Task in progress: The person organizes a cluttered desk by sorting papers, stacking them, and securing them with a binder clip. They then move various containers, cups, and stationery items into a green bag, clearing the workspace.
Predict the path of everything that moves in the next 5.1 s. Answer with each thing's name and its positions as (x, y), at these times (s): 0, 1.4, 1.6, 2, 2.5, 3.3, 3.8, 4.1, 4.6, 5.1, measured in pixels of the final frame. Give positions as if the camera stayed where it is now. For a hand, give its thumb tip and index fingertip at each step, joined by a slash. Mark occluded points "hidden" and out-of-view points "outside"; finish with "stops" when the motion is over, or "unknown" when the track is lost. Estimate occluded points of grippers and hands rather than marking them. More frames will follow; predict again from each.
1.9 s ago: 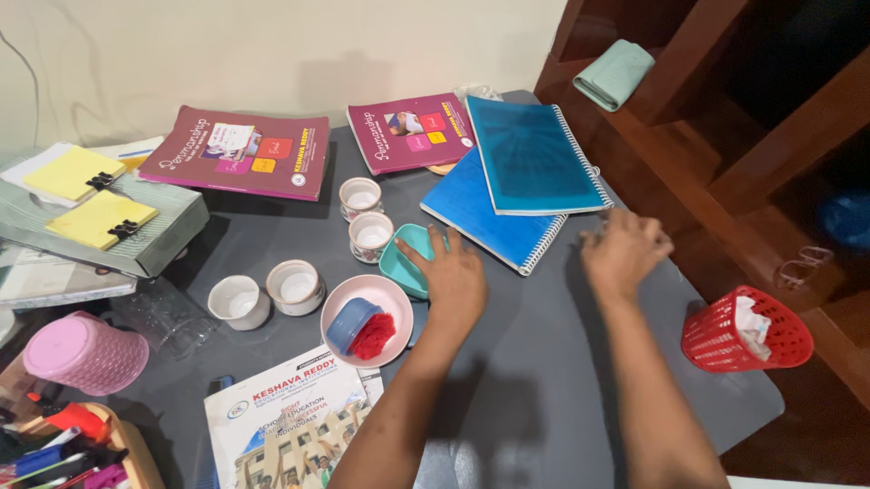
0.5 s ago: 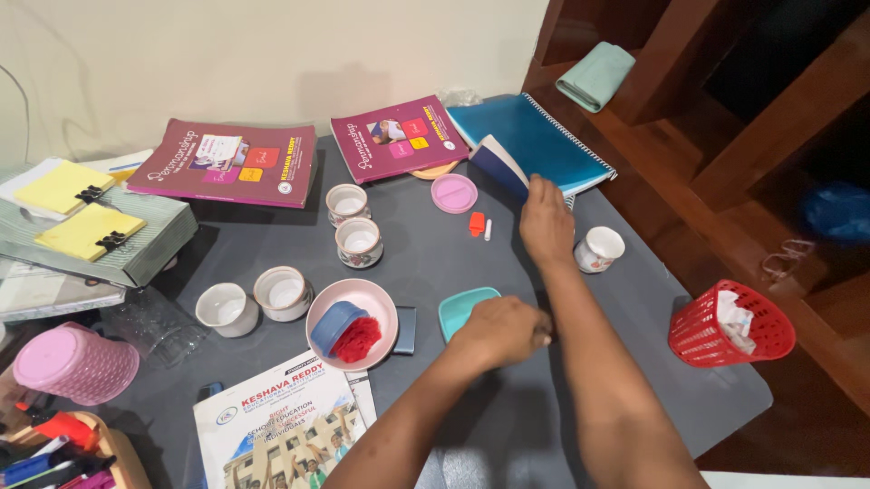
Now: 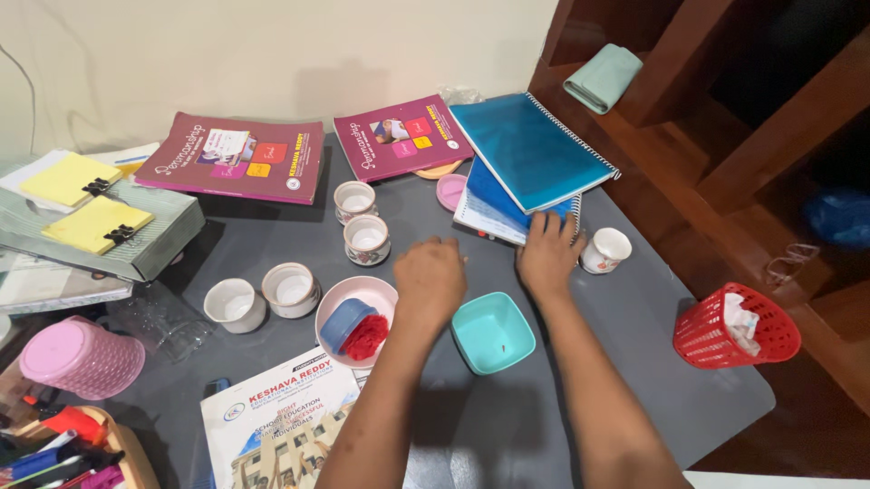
magenta Penmanship book: (401, 137) (450, 75) (540, 12) (543, 162) stops
peach square lid: (438, 171) (438, 171) (438, 171) (411, 138) (392, 172) (390, 234) stops
clear plastic lid: hidden (356, 149) (356, 149) (356, 149) (338, 157) (343, 197) stops
crumpled clear plastic wrapper: (459, 95) (459, 95) (459, 95) (459, 95) (459, 95) (459, 95) (427, 120) (437, 155) (555, 298) (616, 358)
stacked white floral cups: (355, 202) (355, 202) (355, 202) (355, 202) (329, 216) (297, 243) stops
stacked white floral cups: (366, 239) (366, 239) (366, 239) (366, 239) (347, 238) (327, 282) stops
left hand: (465, 260)/(452, 256) (413, 238)/(403, 238) (419, 241)/(405, 241) (412, 238)/(395, 240) (400, 231)/(386, 233) (390, 231)/(378, 233) (386, 232)/(374, 234) (393, 226)/(379, 214) (545, 267)/(545, 241) (580, 318)/(577, 316)
right hand: (525, 240)/(537, 218) (485, 40)/(487, 29) (537, 50)/(541, 43) (440, 169)/(438, 150) (371, 223)/(364, 210) (430, 175)/(435, 128) (442, 185)/(437, 155) (476, 207)/(453, 183) (583, 281)/(579, 266) (599, 352)/(613, 342)

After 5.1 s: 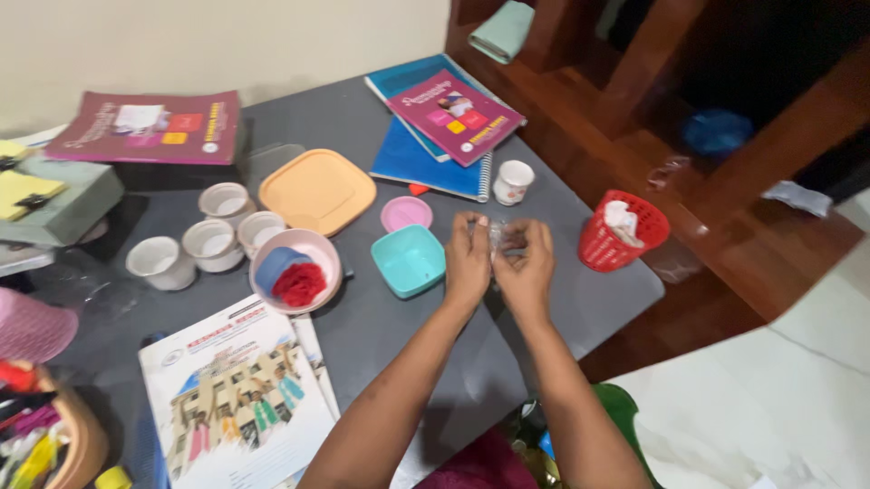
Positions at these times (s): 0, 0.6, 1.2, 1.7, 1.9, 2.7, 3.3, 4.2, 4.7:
teal square plastic bowl: (409, 261) (409, 261) (409, 261) (419, 257) (418, 256) (494, 225) stops
small round pink lid: (406, 215) (406, 215) (406, 215) (406, 215) (406, 215) (393, 222) (369, 224) (376, 224) (367, 225)
crumpled clear plastic wrapper: (498, 239) (633, 216) (623, 230) (648, 212) stops
left hand: (480, 225)/(482, 227) (562, 275)/(543, 232) (509, 280)/(518, 270) (407, 229)/(400, 219) (385, 228)/(390, 220) (415, 246)/(400, 231) (393, 235)/(389, 215) (397, 223)/(384, 209) (399, 234)/(395, 212)
right hand: (496, 248)/(506, 238) (647, 202)/(647, 199) (620, 222)/(640, 213) (583, 191)/(579, 184) (472, 231)/(477, 221) (524, 220)/(530, 209) (420, 194)/(441, 172) (396, 192)/(400, 185) (436, 233)/(431, 212)

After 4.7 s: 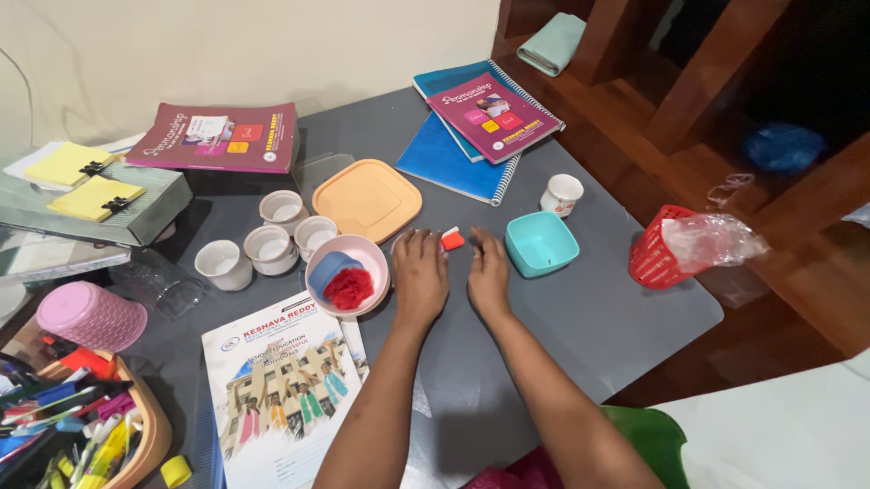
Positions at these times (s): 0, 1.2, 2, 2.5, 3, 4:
small round pink lid: (412, 243) (413, 261) stops
small red-orange plastic piece: (453, 242) (337, 248) outside outside outside hidden
left hand: (443, 253)/(439, 231) (336, 264)/(328, 246) (118, 382)/(114, 362) (424, 306)/(427, 294) (459, 267)/(458, 238) (32, 453)/(38, 424)
right hand: (480, 252)/(475, 230) (339, 261)/(322, 227) (225, 316)/(190, 295) (463, 241)/(448, 226) (466, 252)/(467, 244) (165, 399)/(143, 380)

